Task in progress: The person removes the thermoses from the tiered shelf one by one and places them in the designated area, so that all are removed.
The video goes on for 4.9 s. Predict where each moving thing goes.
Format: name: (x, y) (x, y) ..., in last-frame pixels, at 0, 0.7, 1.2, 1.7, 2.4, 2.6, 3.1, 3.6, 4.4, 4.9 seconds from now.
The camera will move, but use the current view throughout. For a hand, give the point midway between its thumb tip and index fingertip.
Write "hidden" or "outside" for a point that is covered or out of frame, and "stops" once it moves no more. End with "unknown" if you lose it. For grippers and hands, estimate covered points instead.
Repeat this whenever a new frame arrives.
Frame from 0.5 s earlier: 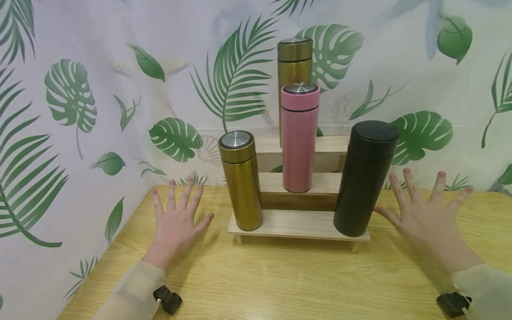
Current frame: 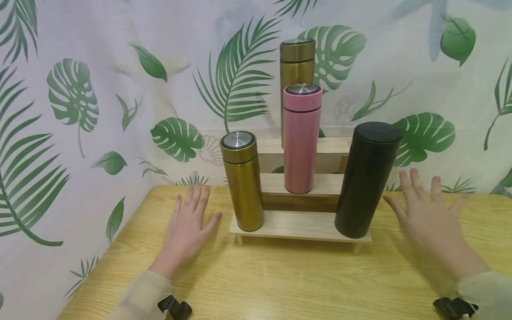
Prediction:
black thermos: (367, 181) (367, 181) (367, 181) (368, 181) (391, 179) (412, 179) (448, 175) (465, 175) (465, 174) (473, 171)
left hand: (226, 197) (237, 209) (243, 212) (247, 213) stops
right hand: (390, 181) (402, 155) (388, 136) (373, 144) (397, 139) (412, 138) (455, 138) (485, 143) (487, 151) (422, 121)

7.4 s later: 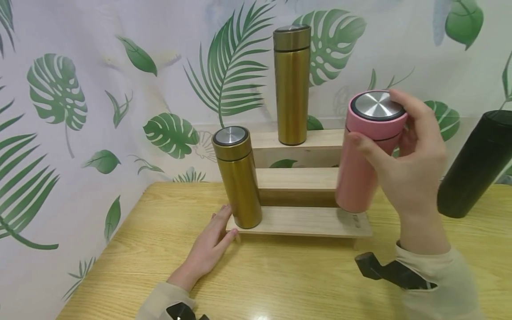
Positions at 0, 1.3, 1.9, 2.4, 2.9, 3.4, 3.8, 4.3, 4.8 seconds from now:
pink thermos: (366, 155) (407, 162) (403, 166) stops
gold thermos: (292, 86) (292, 86) (292, 86) (292, 86) (292, 86) (292, 86) (290, 88) (300, 89) (314, 101)
right hand: (368, 118) (410, 126) (409, 129) (375, 113) (310, 81) (288, 61) (290, 59) (297, 62) (324, 76)

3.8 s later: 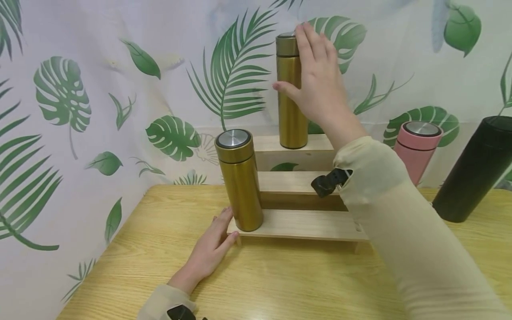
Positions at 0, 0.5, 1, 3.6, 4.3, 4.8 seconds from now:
gold thermos: (292, 92) (302, 93) (316, 105) (493, 212) stops
right hand: (292, 64) (299, 66) (326, 81) (440, 155) (282, 160) (244, 157)

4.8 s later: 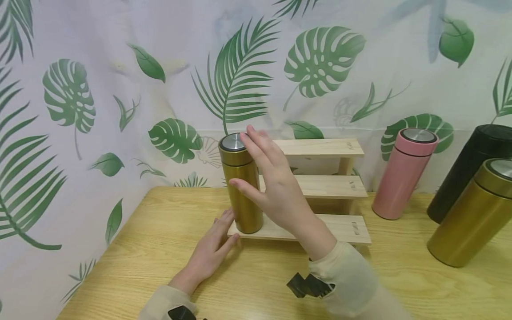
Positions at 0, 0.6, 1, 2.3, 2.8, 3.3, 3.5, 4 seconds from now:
gold thermos: (242, 184) (249, 186) (254, 189) (377, 192) (410, 196) (409, 202) (410, 203) (403, 218)
right hand: (247, 160) (253, 164) (261, 162) (378, 147) (413, 148) (414, 158) (416, 160) (385, 160)

